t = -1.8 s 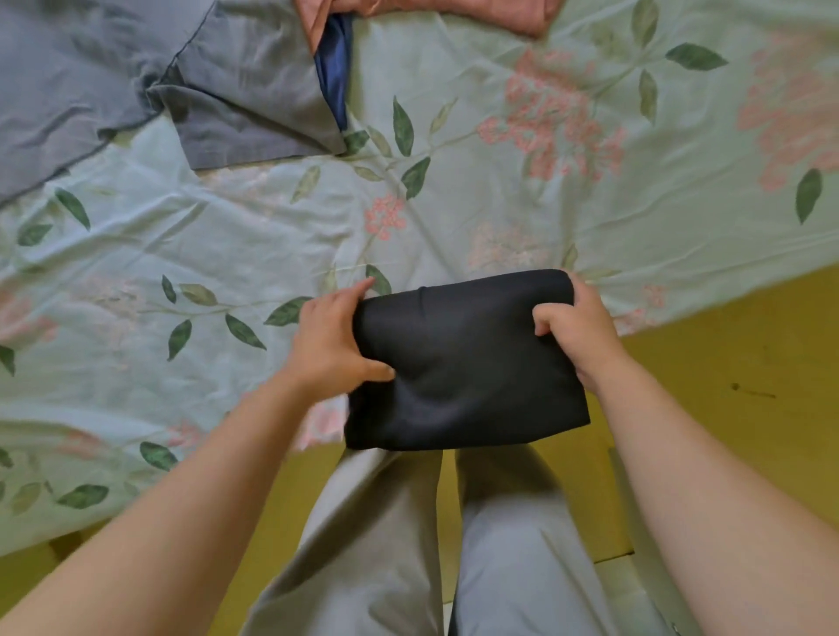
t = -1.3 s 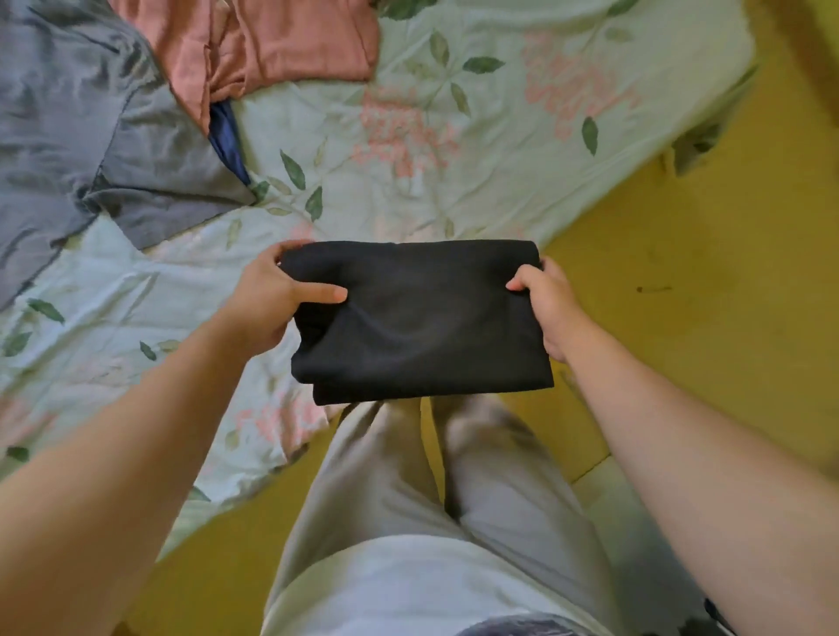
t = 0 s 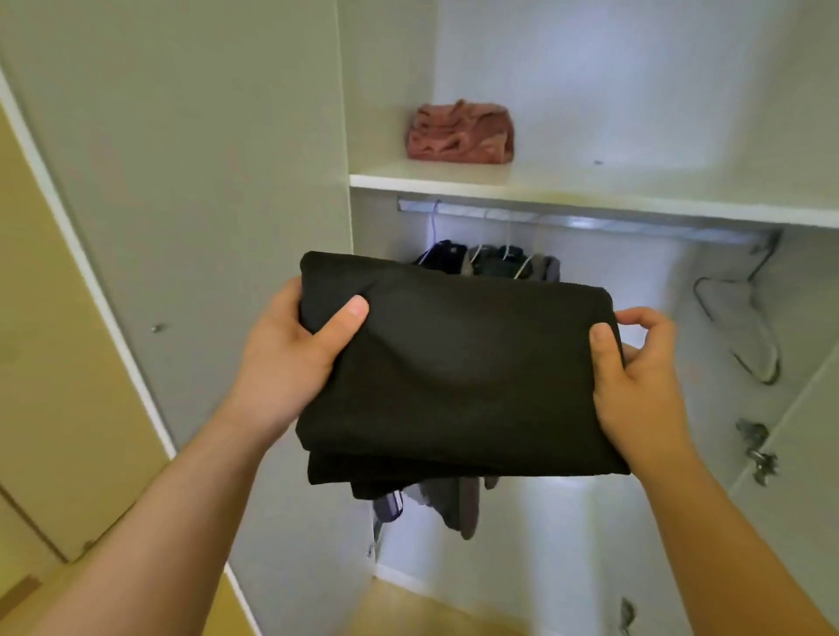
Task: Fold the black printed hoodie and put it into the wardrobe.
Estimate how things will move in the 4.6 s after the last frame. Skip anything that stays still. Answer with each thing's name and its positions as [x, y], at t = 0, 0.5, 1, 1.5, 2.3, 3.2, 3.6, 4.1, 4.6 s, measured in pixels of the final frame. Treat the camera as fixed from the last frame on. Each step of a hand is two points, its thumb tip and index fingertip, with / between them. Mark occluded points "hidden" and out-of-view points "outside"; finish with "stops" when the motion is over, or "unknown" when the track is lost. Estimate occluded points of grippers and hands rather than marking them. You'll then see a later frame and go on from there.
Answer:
black folded hoodie: [461, 371] [664, 153] [623, 154] [615, 140] [593, 143] [574, 128] [592, 118] hidden hidden
left hand: [360, 300]/[348, 283] [552, 77]/[540, 86] [628, 81]/[591, 66] [581, 183]/[564, 159] [545, 160]/[552, 159] [546, 138]/[541, 140] [509, 83]/[499, 94] [199, 312]/[215, 338] unknown
right hand: [601, 323]/[612, 315] [824, 99]/[838, 98] [713, 136]/[711, 138] [639, 140]/[634, 137] [604, 154]/[601, 151] [580, 132]/[583, 140] [517, 87]/[527, 108] [264, 201]/[316, 218] unknown

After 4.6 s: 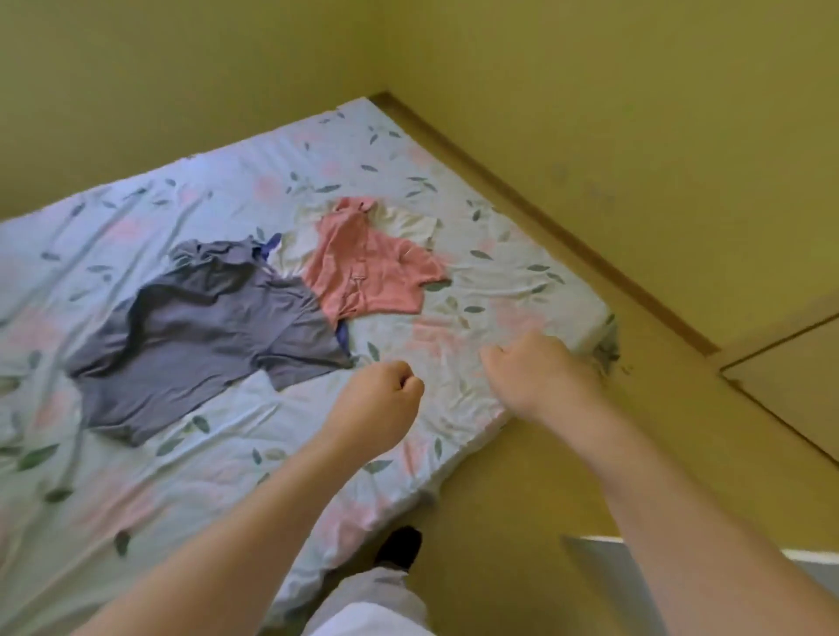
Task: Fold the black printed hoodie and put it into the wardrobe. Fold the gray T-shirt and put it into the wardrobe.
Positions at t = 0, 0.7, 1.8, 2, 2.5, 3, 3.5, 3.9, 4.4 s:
gray printed T-shirt: [203, 341] [203, 341] [366, 353] [399, 347] [419, 336] [414, 328] [422, 306] [420, 299] [348, 348]
left hand: [406, 378]/[395, 401] [294, 395]/[304, 388] [324, 237]/[319, 216] [333, 237]/[318, 220] [392, 296]/[390, 285] [386, 280]/[362, 257] [363, 265]/[350, 236] [344, 267]/[358, 254] [333, 203]/[360, 174]
right hand: [485, 339]/[488, 378] [355, 384]/[351, 383] [315, 341]/[337, 356] [353, 274]/[365, 296] [385, 228]/[390, 230] [426, 171]/[406, 188] [425, 181]/[414, 175] [426, 166]/[418, 168] [336, 270]/[366, 236]

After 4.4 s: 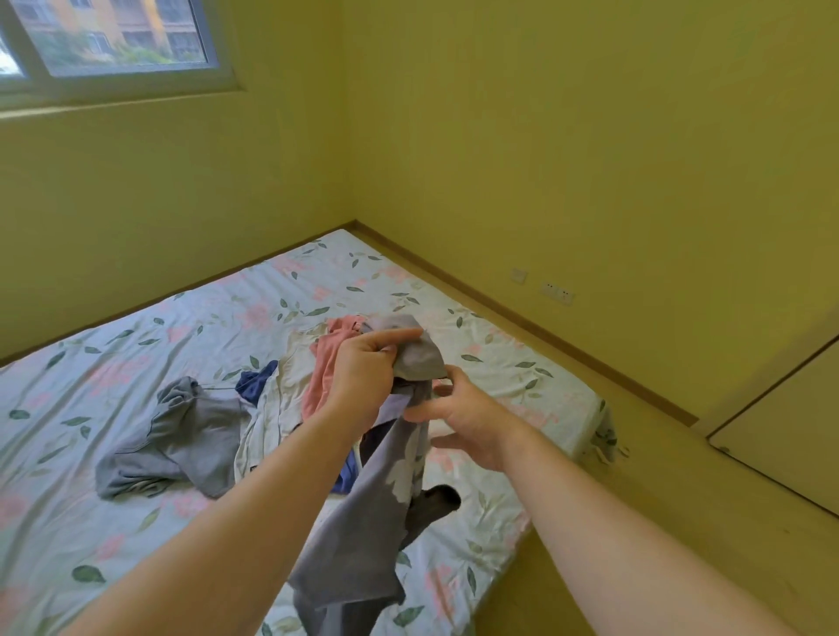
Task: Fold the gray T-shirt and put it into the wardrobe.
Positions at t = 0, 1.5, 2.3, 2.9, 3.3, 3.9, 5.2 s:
gray printed T-shirt: [383, 479] [500, 399] [527, 243] [485, 371] [462, 426] [434, 491] [436, 454]
left hand: [390, 349]/[418, 325] [499, 322]/[520, 280] [463, 163]/[472, 155] [408, 395]/[414, 393] [358, 489]/[355, 496] [297, 584]/[296, 592] [516, 440]/[508, 446]
right hand: [404, 413]/[419, 374] [562, 307]/[552, 309] [625, 207]/[619, 200] [557, 420]/[545, 425] [518, 521]/[510, 529] outside [549, 417]/[542, 410]

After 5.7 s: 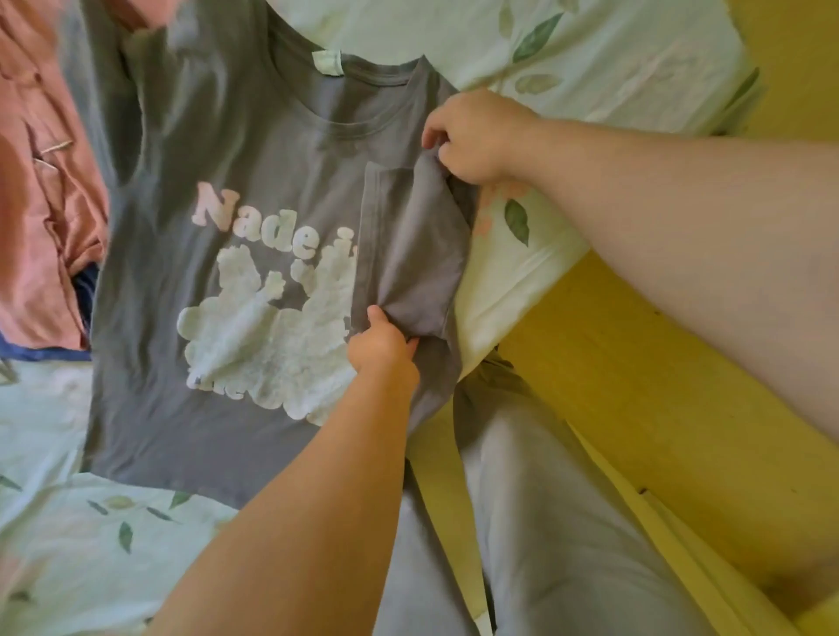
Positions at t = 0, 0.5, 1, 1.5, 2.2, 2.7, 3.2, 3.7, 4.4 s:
gray printed T-shirt: [278, 269] [268, 276] [269, 277] [268, 279] [269, 281] [269, 280] [265, 283] [274, 287] [251, 287]
left hand: [373, 305]/[373, 322] [426, 326]/[433, 329] [391, 197]/[373, 154] [310, 204]/[295, 198] [458, 328]/[453, 339] [426, 318]/[414, 360] [334, 243]/[330, 266] [62, 119]/[62, 140] [51, 139]/[60, 145]
right hand: [441, 142]/[422, 146] [437, 162]/[448, 163] [441, 159]/[446, 156] [443, 164]/[451, 153] [486, 160]/[492, 160] [489, 176]/[484, 131] [387, 200]/[390, 181] [126, 40]/outside outside

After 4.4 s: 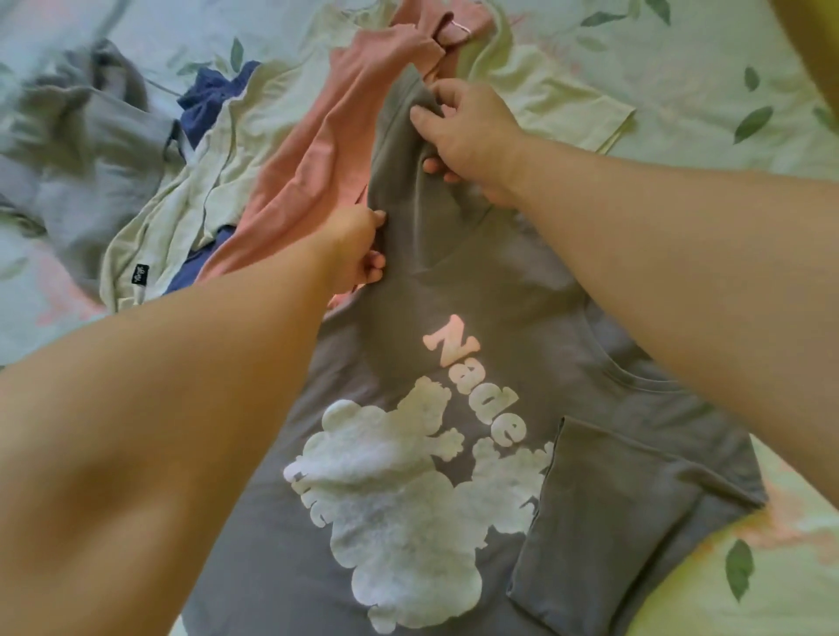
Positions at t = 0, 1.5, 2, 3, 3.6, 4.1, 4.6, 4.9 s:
gray printed T-shirt: [439, 439] [441, 450] [428, 454] [435, 443] [453, 451] [485, 455] [570, 425] [702, 359]
left hand: [382, 222]/[386, 230] [412, 331]/[408, 331] [377, 300]/[346, 318] [370, 302]/[366, 294] [510, 245]/[549, 200] [530, 249]/[531, 233] [562, 191]/[565, 188] [728, 56]/[717, 67]
right hand: [418, 108]/[411, 116] [505, 243]/[509, 255] [518, 263]/[550, 255] [531, 222]/[529, 205] [686, 401]/[730, 363] [699, 489]/[716, 468] [812, 451]/[815, 446] outside

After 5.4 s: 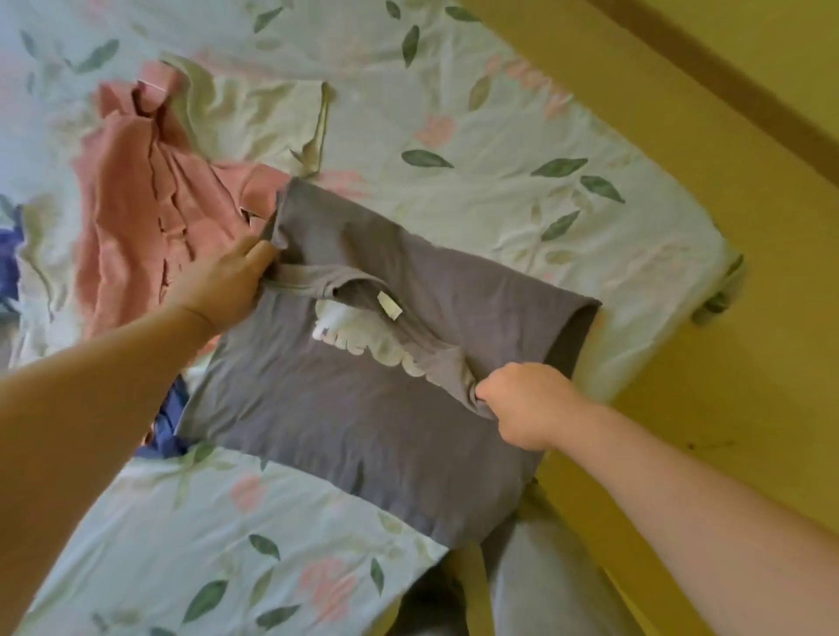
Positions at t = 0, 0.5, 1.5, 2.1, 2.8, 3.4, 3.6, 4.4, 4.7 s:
gray printed T-shirt: [393, 354] [380, 379] [385, 382] [383, 372] [363, 377] [438, 416] [476, 452] [402, 398] [398, 393]
left hand: [252, 282]/[263, 260] [226, 393]/[232, 382] [281, 421]/[268, 446] [440, 391]/[438, 385] [507, 451]/[482, 443] [519, 542]/[530, 524] [565, 622]/[593, 587] [301, 451]/[309, 437] [287, 446]/[294, 433]
right hand: [506, 404]/[502, 412] [475, 487]/[464, 490] [433, 479]/[430, 462] [551, 352]/[557, 323] [500, 360]/[509, 363] [676, 382]/[697, 361] [735, 392]/[753, 373] [376, 273]/[380, 281] [377, 251]/[393, 266]

